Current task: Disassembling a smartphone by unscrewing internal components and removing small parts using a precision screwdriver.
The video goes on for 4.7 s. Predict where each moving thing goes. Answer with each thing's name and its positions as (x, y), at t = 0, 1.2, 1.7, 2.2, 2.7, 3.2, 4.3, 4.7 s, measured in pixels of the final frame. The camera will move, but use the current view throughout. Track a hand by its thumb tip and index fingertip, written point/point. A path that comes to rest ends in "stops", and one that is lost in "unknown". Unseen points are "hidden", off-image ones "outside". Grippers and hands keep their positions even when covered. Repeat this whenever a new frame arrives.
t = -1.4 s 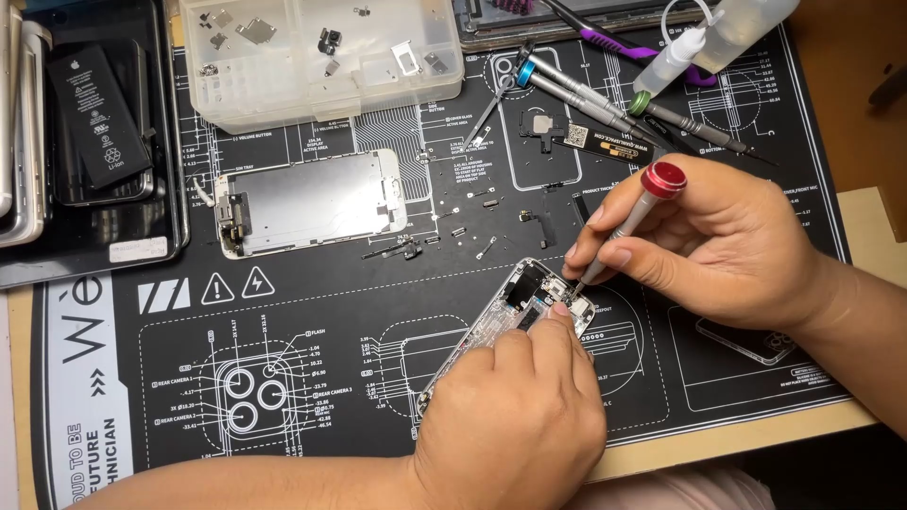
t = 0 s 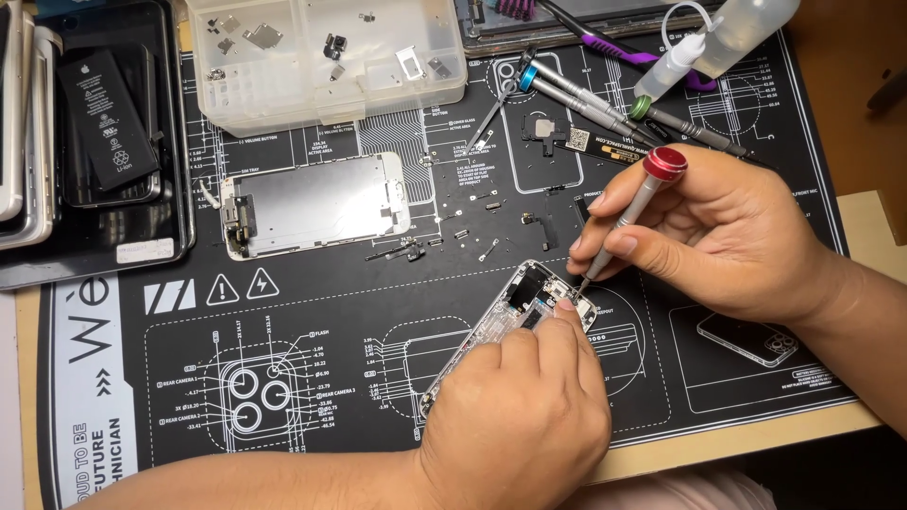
red-capped precision screwdriver: (626, 221) (629, 222) (626, 223) (627, 231) (630, 220) (672, 178) (812, 333) (772, 327)
opened smartphone housing: (496, 337) (499, 336) (501, 339) (501, 341) (517, 304) (531, 278) hidden hidden
left hand: (571, 325)/(566, 321) (569, 334)/(563, 310) (578, 329)/(568, 303) (567, 336)/(554, 326) (559, 321)/(552, 297) (552, 325)/(555, 349) (661, 306)/(658, 296) (640, 277)/(641, 278)
right hand: (613, 242)/(599, 209) (614, 247)/(599, 218) (612, 249)/(593, 218) (612, 255)/(603, 236) (617, 243)/(605, 214) (657, 193)/(657, 160) (687, 312)/(702, 277) (648, 281)/(666, 262)

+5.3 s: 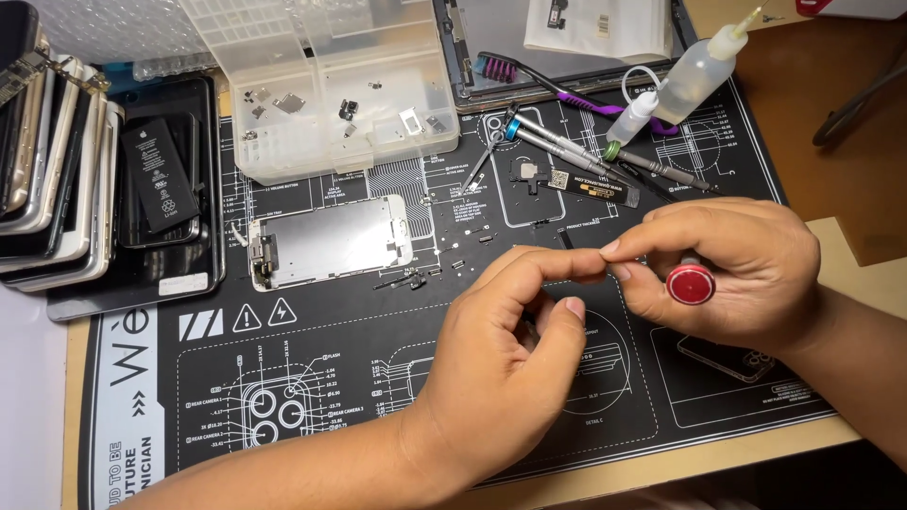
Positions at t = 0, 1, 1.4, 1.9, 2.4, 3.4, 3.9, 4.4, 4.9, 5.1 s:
red-capped precision screwdriver: (690, 276) (707, 266) (692, 252) (675, 225) (672, 173) (673, 167) (675, 150) (727, 148) (660, 148) (655, 153)
opened smartphone housing: (526, 334) (526, 334) (526, 334) (526, 334) (526, 334) (507, 397) stops
left hand: (572, 304)/(601, 272) (581, 262)/(585, 251) (587, 267)/(580, 262) (585, 291)/(597, 260) (578, 272)/(566, 271) (541, 321)/(546, 322) (542, 323)/(561, 317) (547, 317)/(560, 313) stops
right hand: (613, 260)/(613, 253) (618, 262)/(622, 251) (612, 260)/(610, 254) (621, 275)/(617, 270) (627, 201)/(596, 212) (627, 191)/(598, 202) (664, 171)/(622, 202) (690, 159)/(693, 129) (627, 172)/(705, 90) (628, 170)/(699, 97)

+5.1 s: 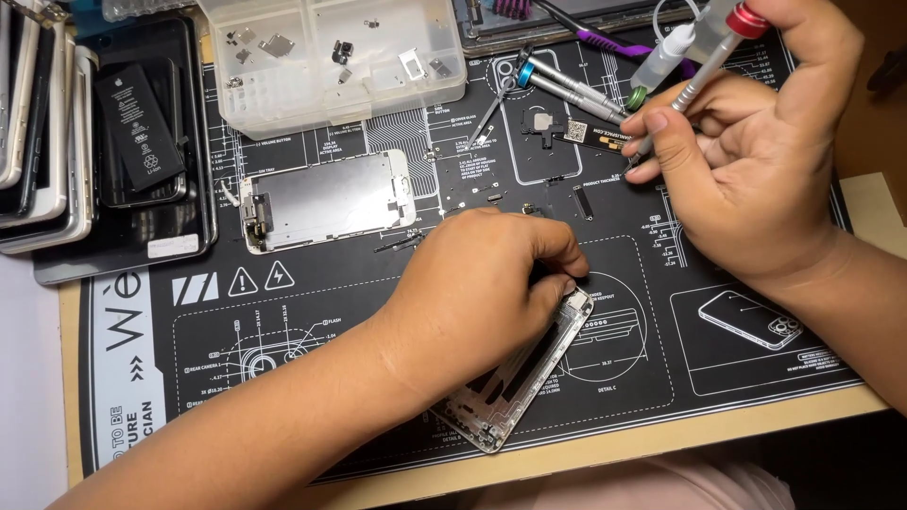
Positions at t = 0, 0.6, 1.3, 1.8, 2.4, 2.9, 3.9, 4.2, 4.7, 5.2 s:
red-capped precision screwdriver: (692, 88) (692, 84) (692, 79) (681, 83) (676, 88) (686, 87) (638, 139) (637, 139) (633, 145) (625, 155)
left hand: (562, 279)/(578, 276) (560, 281)/(577, 272) (562, 283)/(575, 273) (563, 278)/(575, 271) (566, 280)/(574, 272) (562, 280)/(576, 269) (564, 276)/(588, 242) (563, 277)/(589, 242) (558, 277)/(589, 243) (558, 284)/(598, 254)
right hand: (656, 110)/(753, 12) (659, 95)/(756, 11) (657, 88)/(767, 11) (642, 104)/(730, 3) (636, 122)/(723, 9) (663, 108)/(738, 6) (613, 160)/(663, 50) (614, 160)/(659, 52) (629, 159)/(654, 56) (622, 177)/(634, 79)

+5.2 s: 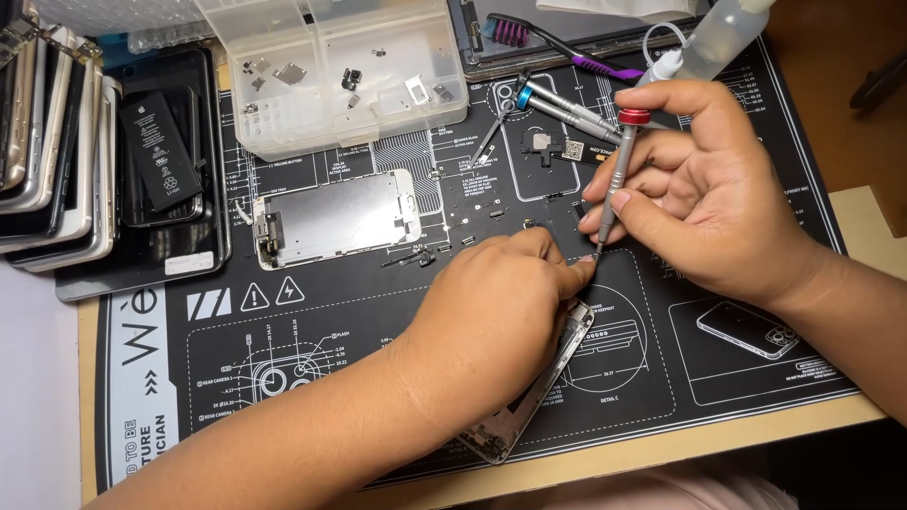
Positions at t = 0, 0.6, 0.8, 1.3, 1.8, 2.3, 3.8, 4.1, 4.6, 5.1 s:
red-capped precision screwdriver: (618, 177) (624, 178) (623, 174) (622, 173) (621, 175) (637, 164) (634, 158) (637, 168) (633, 174) (630, 181)
left hand: (558, 299)/(596, 270) (574, 292)/(586, 270) (581, 285)/(581, 274) (583, 282)/(583, 280) (566, 295)/(591, 268) (572, 289)/(586, 274) (564, 294)/(589, 270) (561, 296)/(587, 271) (564, 300)/(576, 274) (559, 293)/(566, 288)
right hand: (616, 198)/(624, 107) (609, 188)/(627, 95) (607, 184)/(632, 94) (608, 186)/(629, 96) (606, 191)/(628, 98) (635, 174)/(661, 83) (628, 168)/(655, 78) (629, 185)/(663, 90) (625, 185)/(658, 93) (622, 194)/(653, 101)

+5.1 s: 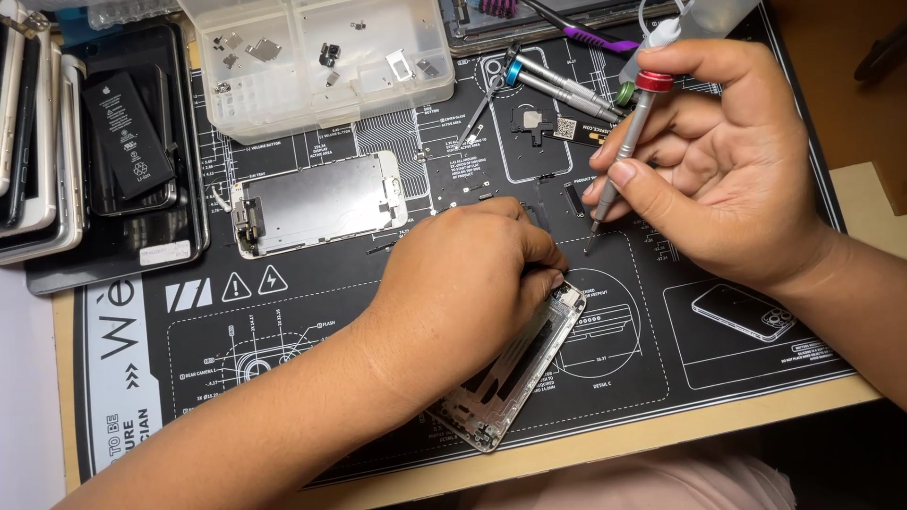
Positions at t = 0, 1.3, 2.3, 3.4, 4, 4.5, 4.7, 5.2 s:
red-capped precision screwdriver: (624, 157) (670, 219) (645, 263) (627, 275) (620, 278) (614, 294) stops
right hand: (616, 171)/(649, 69) (648, 244)/(744, 148) (612, 285)/(673, 217) (600, 295)/(666, 250) (597, 297)/(657, 260) (586, 309)/(633, 292) (580, 312)/(634, 296) (609, 297)/(650, 287)

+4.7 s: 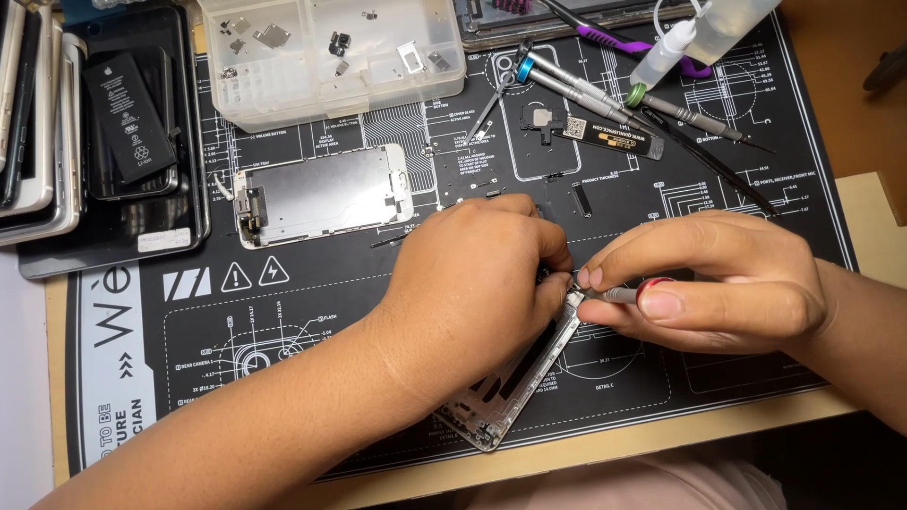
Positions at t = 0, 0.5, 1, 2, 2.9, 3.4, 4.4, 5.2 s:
red-capped precision screwdriver: (622, 295) (627, 291) (618, 295) (645, 224) (626, 162) (634, 162) stops
left hand: (555, 276)/(556, 281) (562, 277)/(554, 282) (560, 277)/(556, 281) (564, 278)/(571, 267) (557, 278)/(564, 284) (557, 283)/(554, 297) stops
right hand: (590, 311)/(650, 294) (622, 296)/(667, 285) (597, 308)/(644, 293) (612, 250)/(698, 178) (598, 200)/(661, 85) (603, 193)/(678, 88) (600, 192)/(669, 85) (603, 188)/(668, 78)

